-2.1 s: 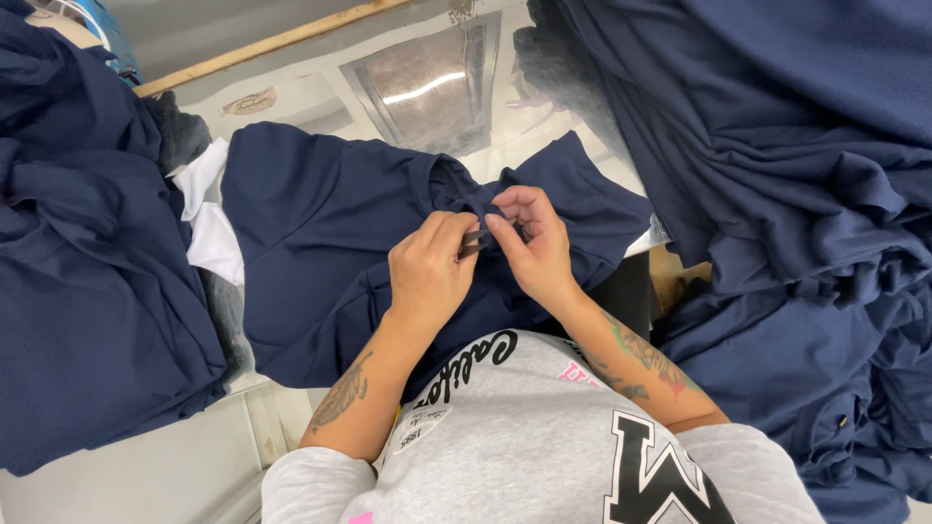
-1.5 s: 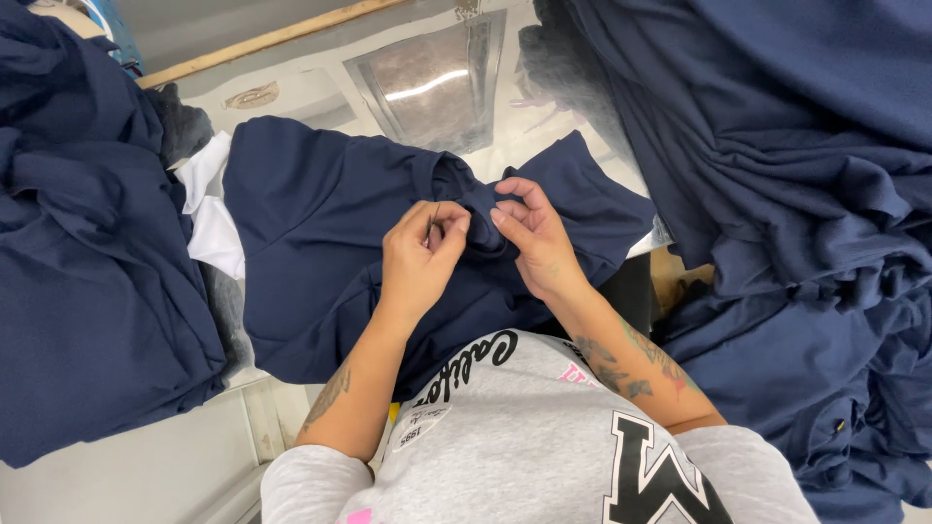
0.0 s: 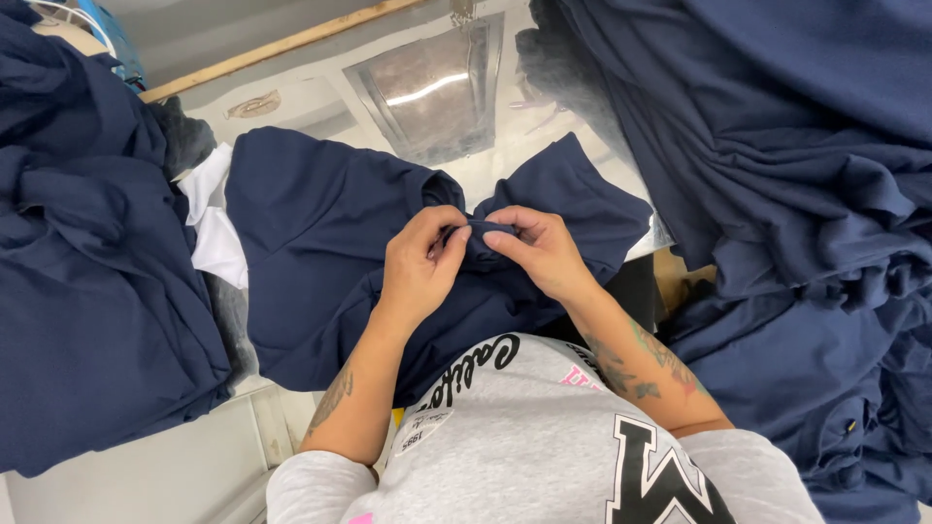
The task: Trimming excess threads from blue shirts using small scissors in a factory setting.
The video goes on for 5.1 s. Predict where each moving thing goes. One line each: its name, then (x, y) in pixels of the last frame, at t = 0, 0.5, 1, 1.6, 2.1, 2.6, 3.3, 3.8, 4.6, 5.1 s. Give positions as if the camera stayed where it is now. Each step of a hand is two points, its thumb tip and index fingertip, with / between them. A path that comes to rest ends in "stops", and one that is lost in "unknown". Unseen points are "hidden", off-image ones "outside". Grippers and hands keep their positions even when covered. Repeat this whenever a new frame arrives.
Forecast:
navy blue T-shirt: (415, 255) (413, 259) (404, 253) (391, 251) (393, 248) (402, 254) stops
small black thread scissors: (438, 245) (429, 252) (424, 239) (434, 256) (466, 260) (433, 248) (443, 233) (447, 233) (417, 227) (435, 260)
left hand: (466, 230)/(464, 219) (465, 232)/(462, 227) (451, 226)/(447, 213) (450, 229)/(447, 220) (456, 230)/(453, 227) (441, 233)/(441, 236) (433, 236)/(449, 207) (432, 235)/(449, 207) (433, 233)/(436, 193) (449, 236)/(450, 230)
right hand: (485, 236)/(482, 224) (478, 241)/(479, 230) (465, 227)/(466, 217) (461, 224)/(458, 217) (457, 224)/(461, 224) (454, 227)/(453, 220) (453, 234)/(453, 221) (452, 233)/(451, 222) (450, 231)/(450, 222) (459, 220)/(454, 215)

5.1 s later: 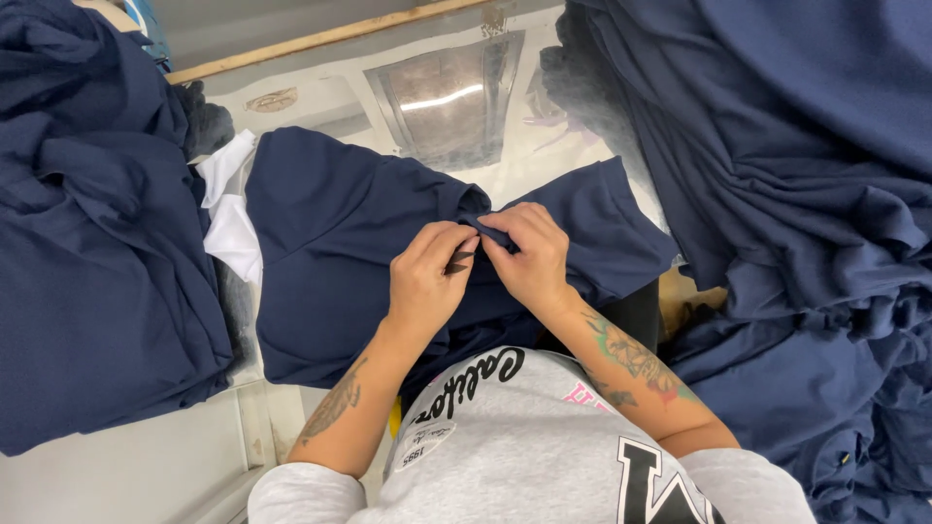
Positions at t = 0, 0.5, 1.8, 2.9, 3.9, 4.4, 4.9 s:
small black thread scissors: (459, 261) (456, 244) (460, 246) (457, 240) (474, 231) (481, 225) (484, 229)
left hand: (474, 238)/(476, 232) (479, 230)/(482, 226) (477, 222)/(478, 215) (479, 220)/(488, 200) (459, 234)/(476, 212) (465, 229)/(479, 215) (460, 228)/(490, 211)

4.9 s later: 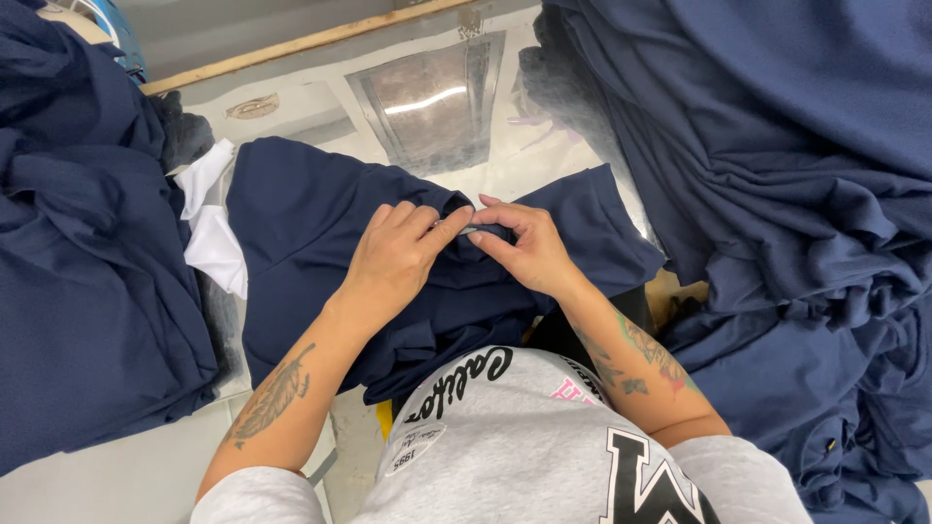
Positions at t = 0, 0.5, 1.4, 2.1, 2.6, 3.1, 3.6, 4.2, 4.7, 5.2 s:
small black thread scissors: (465, 230) (463, 231) (458, 229) (462, 231) (464, 229) (458, 260) (454, 232) (461, 255) (466, 257) (469, 257)
left hand: (441, 230)/(470, 212) (440, 231)/(471, 212) (446, 233)/(456, 217) (442, 229)/(455, 221) (449, 230)/(460, 226) (469, 232)/(473, 221) (472, 234)/(463, 199) (486, 238)/(489, 232) (488, 238)/(490, 231) (485, 242)/(485, 241)
right hand: (471, 235)/(467, 220) (468, 238)/(466, 224) (473, 231)/(471, 221) (470, 235)/(466, 226) (471, 236)/(468, 224) (476, 231)/(475, 221) (501, 224)/(504, 199) (506, 220)/(496, 226) (500, 219)/(498, 233) (504, 216)/(503, 229)

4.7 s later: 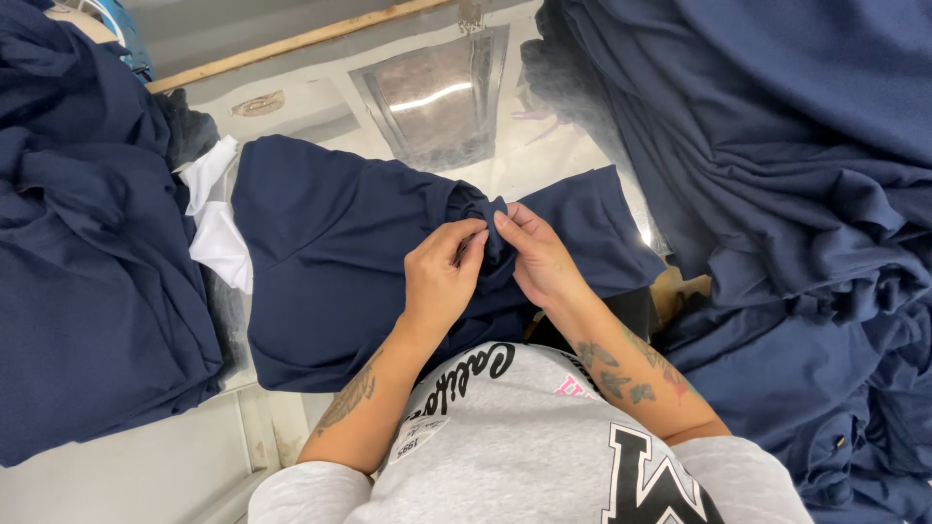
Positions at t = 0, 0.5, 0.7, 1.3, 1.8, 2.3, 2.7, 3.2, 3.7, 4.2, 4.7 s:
small black thread scissors: (462, 250) (465, 251) (457, 248) (462, 252) (464, 240) (455, 231) (471, 246) (469, 247) (466, 249) (471, 246) (459, 230)
left hand: (483, 232)/(485, 224) (480, 236)/(481, 234) (479, 234)/(482, 229) (478, 233)/(483, 229) (498, 225)/(486, 191) (477, 208)/(480, 205) (492, 227)/(496, 222) (490, 229)/(490, 222) (489, 231)/(489, 222) (482, 231)/(485, 228) (497, 226)/(498, 192)
right hand: (497, 213)/(495, 227) (501, 210)/(500, 223) (503, 206)/(497, 218) (505, 204)/(503, 213) (507, 202)/(488, 209) (511, 217)/(492, 223) (509, 214)/(483, 219) (510, 212)/(508, 229) (512, 210)/(509, 230) (507, 213)/(500, 233) (527, 210)/(502, 220)

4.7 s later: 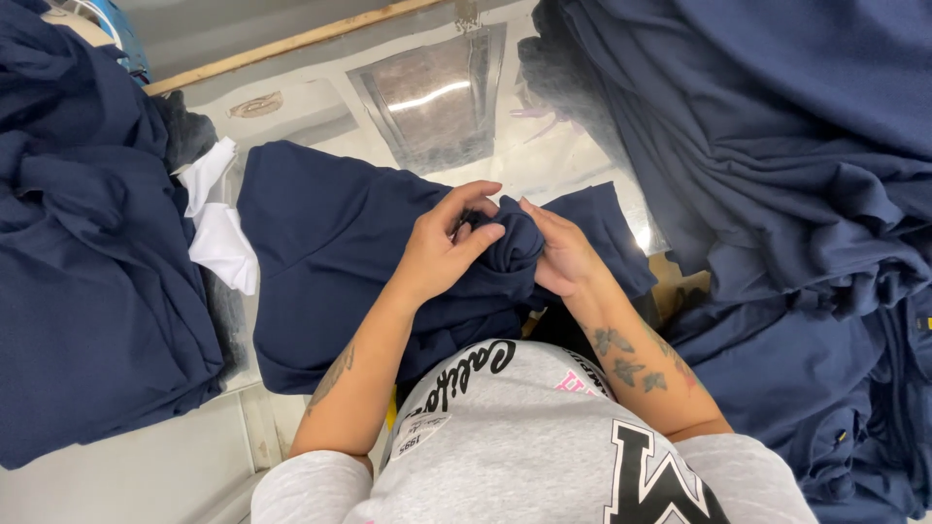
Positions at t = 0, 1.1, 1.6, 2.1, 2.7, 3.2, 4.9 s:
small black thread scissors: (457, 229) (465, 249) (472, 250) (469, 248) (441, 247) (479, 231) (41, 247)
left hand: (495, 223)/(496, 190) (493, 230)/(491, 223) (487, 230)/(491, 222) (476, 229)/(485, 228) (475, 244)/(479, 243) (481, 240)/(482, 216) (134, 203)/(110, 227)
right hand: (525, 207)/(500, 218) (506, 210)/(502, 219) (507, 208)/(510, 217) (504, 210)/(504, 223) (504, 205)/(505, 218) (504, 203)/(499, 217) (727, 62)/(767, 36)

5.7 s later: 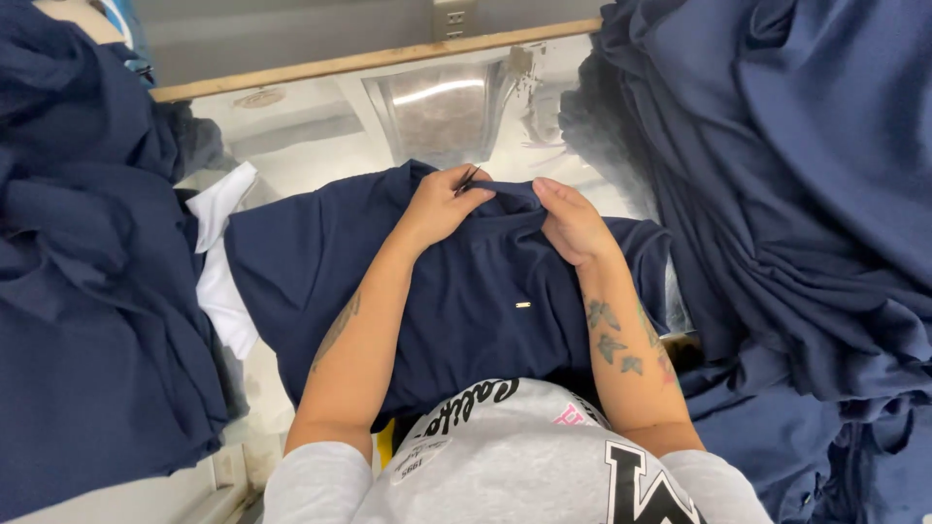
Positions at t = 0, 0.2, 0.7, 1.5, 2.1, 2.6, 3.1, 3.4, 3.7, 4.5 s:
navy blue T-shirt: (451, 298) (453, 296) (454, 294) (458, 295) (461, 295) (455, 303) (474, 288) (465, 288) (461, 289) (451, 296)
small black thread scissors: (465, 179) (464, 181) (461, 182) (464, 186) (475, 198) (485, 201) (471, 188) (466, 185) (469, 182) (472, 198)
left hand: (489, 193)/(495, 187) (491, 196)/(496, 188) (492, 193)/(495, 183) (493, 194)/(498, 183) (501, 196)/(495, 181) (517, 209)/(514, 196) (504, 194)/(500, 188) (497, 190)/(493, 183) (498, 186)/(494, 180) (499, 198)/(496, 182)
right hand: (535, 187)/(515, 191) (539, 186)/(515, 188) (537, 192)/(514, 195) (538, 199)/(519, 210) (535, 201)/(535, 214) (520, 197)/(517, 195) (528, 208)/(526, 189) (527, 204)/(527, 196) (523, 199)/(522, 190) (513, 203)/(520, 202)

